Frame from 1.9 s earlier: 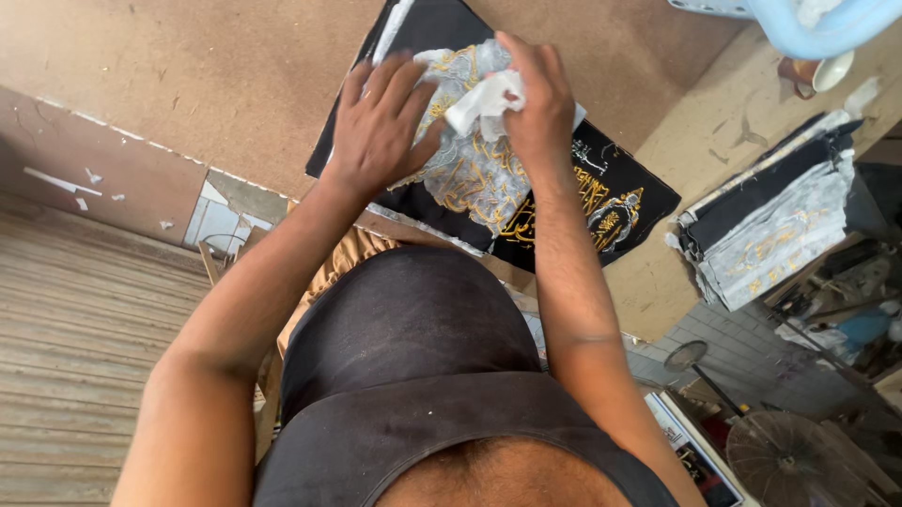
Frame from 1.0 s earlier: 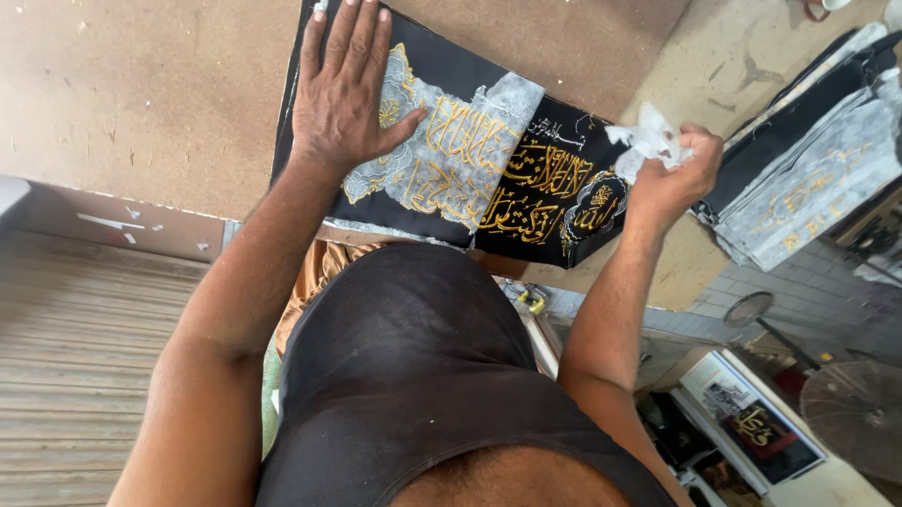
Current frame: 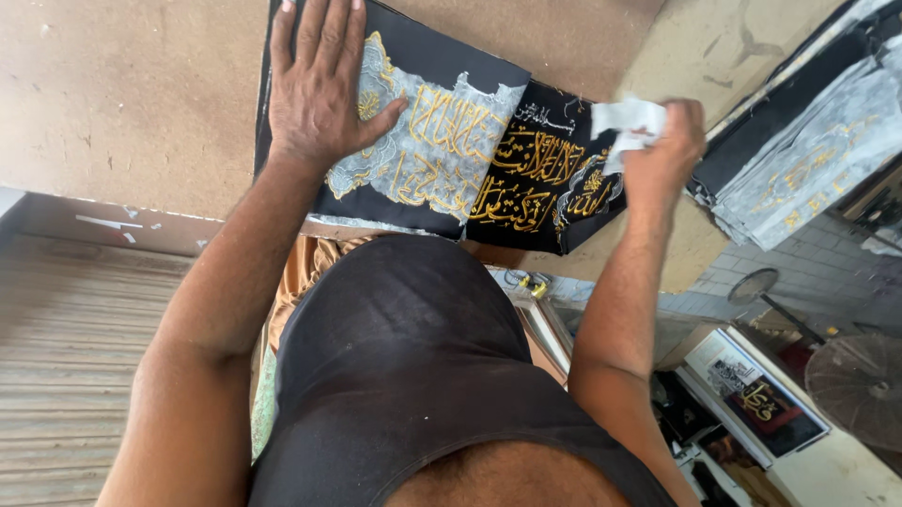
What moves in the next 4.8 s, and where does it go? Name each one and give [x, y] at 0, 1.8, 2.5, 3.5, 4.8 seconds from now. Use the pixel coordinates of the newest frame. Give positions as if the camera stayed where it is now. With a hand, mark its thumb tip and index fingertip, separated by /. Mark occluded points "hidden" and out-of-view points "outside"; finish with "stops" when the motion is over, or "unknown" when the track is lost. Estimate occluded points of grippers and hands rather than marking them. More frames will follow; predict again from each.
stack of black cloth panels with gold embroidery: [479, 148] [410, 148] [427, 141] [468, 152] [471, 160]
left hand: [398, 99]/[347, 8] [322, 149]/[288, 104] [328, 151]/[291, 106] [354, 144]/[287, 76] [335, 221]/[318, 144]

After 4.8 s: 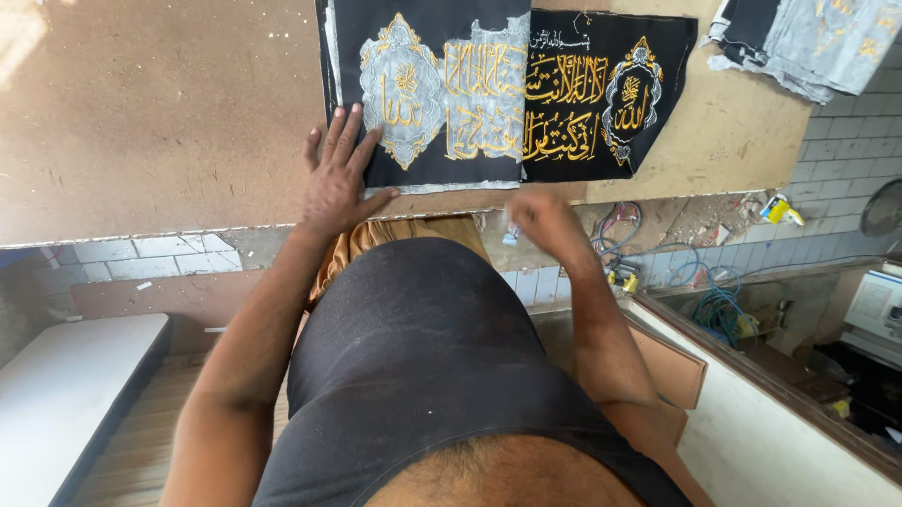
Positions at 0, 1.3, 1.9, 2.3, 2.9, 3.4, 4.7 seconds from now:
stack of black cloth panels with gold embroidery: [507, 99] [503, 94] [556, 70] [564, 70] [566, 83] [549, 75] [513, 84]
left hand: [402, 194]/[373, 126] [385, 124]/[343, 101] [656, 84]/[634, 86] [686, 114]/[685, 106] [689, 112]/[681, 100] [333, 147]/[338, 132] [375, 183]/[310, 125]
right hand: [517, 204]/[519, 202] [433, 177]/[433, 167] [682, 137]/[692, 123] [687, 141]/[692, 128] [664, 161]/[676, 149] [452, 179]/[454, 150] [404, 93]/[405, 92]

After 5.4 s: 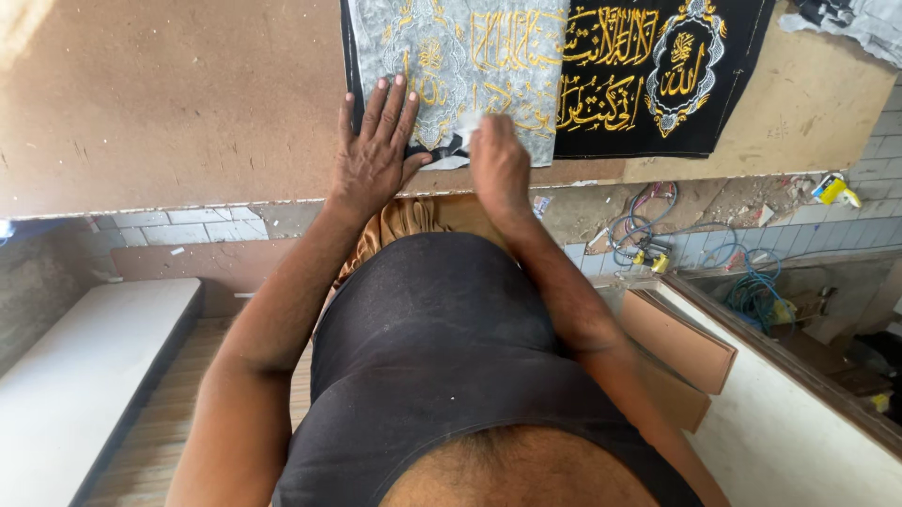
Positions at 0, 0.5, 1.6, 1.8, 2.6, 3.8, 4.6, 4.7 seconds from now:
stack of black cloth panels with gold embroidery: [557, 63] [560, 60] [565, 68] [563, 67] [564, 57] [474, 68] [466, 63] [465, 62]
small white backing scrap: [464, 137] [470, 133] [139, 77] [139, 77] [139, 77] hidden hidden hidden
long torn white backing piece: hidden hidden hidden hidden hidden [332, 103] [302, 41] [286, 47]
left hand: [434, 158]/[413, 92] [461, 131]/[444, 66] [481, 122]/[459, 68] [508, 141]/[491, 63] [501, 140]/[490, 66] [395, 184]/[380, 174] [389, 179]/[367, 157] [390, 180]/[370, 157]
right hand: [476, 128]/[484, 125] [485, 144]/[494, 130] [551, 151]/[559, 147] [513, 153]/[530, 149] [656, 127]/[658, 126] [357, 103]/[349, 90] [346, 94]/[353, 55] [345, 81]/[357, 68]

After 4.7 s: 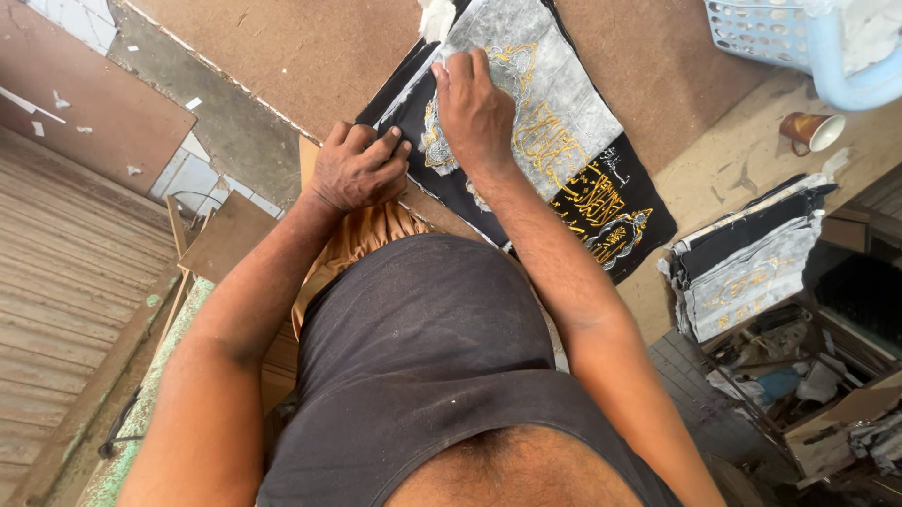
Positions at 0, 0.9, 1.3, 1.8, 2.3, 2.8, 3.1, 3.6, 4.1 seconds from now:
stack of black cloth panels with gold embroidery: [536, 148] [532, 148] [533, 155] [546, 153] [540, 159] [549, 157] [563, 169] [570, 175] [567, 176]
crumpled wad of white backing paper: hidden outside [576, 51] [566, 35] [538, 71] [672, 144] [556, 128] [665, 186] [554, 96]
left hand: [401, 175]/[406, 148] [400, 174]/[403, 146] [497, 108]/[486, 63] [519, 102]/outside [509, 124]/[512, 28] [524, 125]/[517, 19] [532, 125]/[519, 27] [533, 127]/[515, 31] [532, 129]/[509, 27]
right hand: [433, 72]/[452, 73] outside [582, 32]/[589, 10] [572, 37]/[579, 25] [526, 84]/[545, 51] [665, 141]/[681, 133] [538, 115]/[570, 118] [659, 178]/[672, 177] [568, 88]/[573, 82]

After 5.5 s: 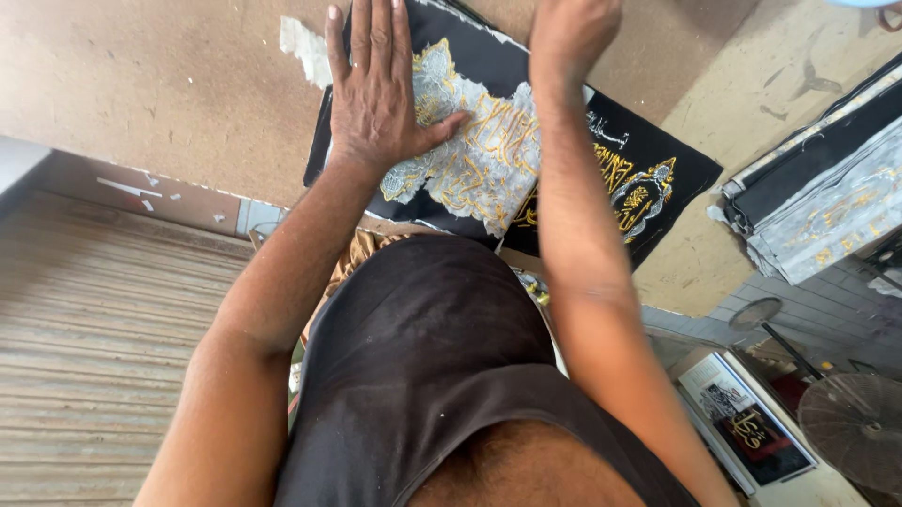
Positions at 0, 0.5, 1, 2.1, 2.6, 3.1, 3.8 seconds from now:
small pointed white backing scrap: hidden hidden hidden hidden [682, 116] [544, 49] [544, 49]
left hand: [468, 115]/outside [469, 115]/outside [459, 111]/[382, 3] [530, 152]/[510, 44] stops

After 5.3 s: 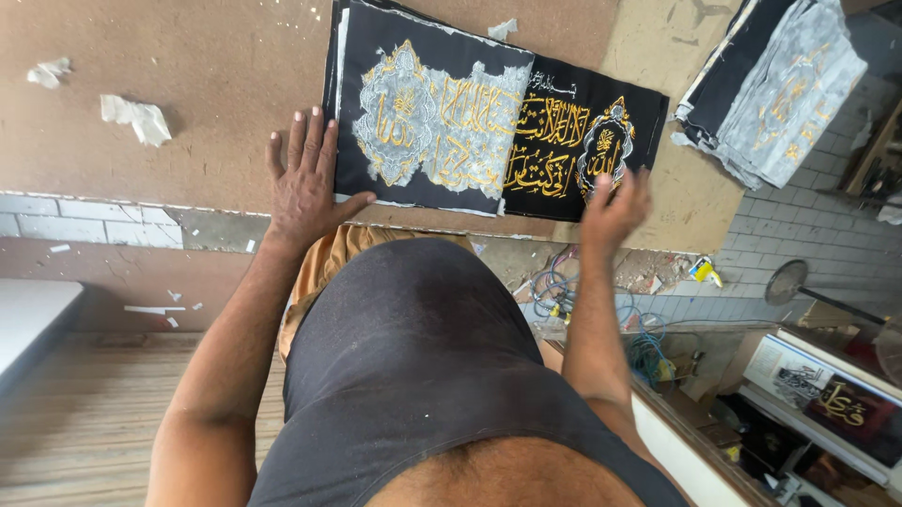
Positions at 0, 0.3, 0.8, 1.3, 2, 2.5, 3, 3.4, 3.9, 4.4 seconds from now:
left hand: [376, 198]/[327, 122] [377, 203]/[333, 124] [379, 205]/[337, 124] [387, 202]/[344, 123] [386, 200]/[338, 126] [382, 188]/[341, 121] [379, 189]/[371, 135] [375, 189]/[370, 139] [369, 189]/[364, 137] [367, 192]/[358, 135]
right hand: [597, 178]/[620, 168] [471, 118]/[501, 97] [514, 50]/[520, 63] [522, 168]/[541, 162] [515, 229]/[525, 216] [501, 179]/[502, 176] [501, 195]/[511, 184] [565, 214]/[570, 215] [410, 185]/[414, 175] [448, 217]/[463, 205]

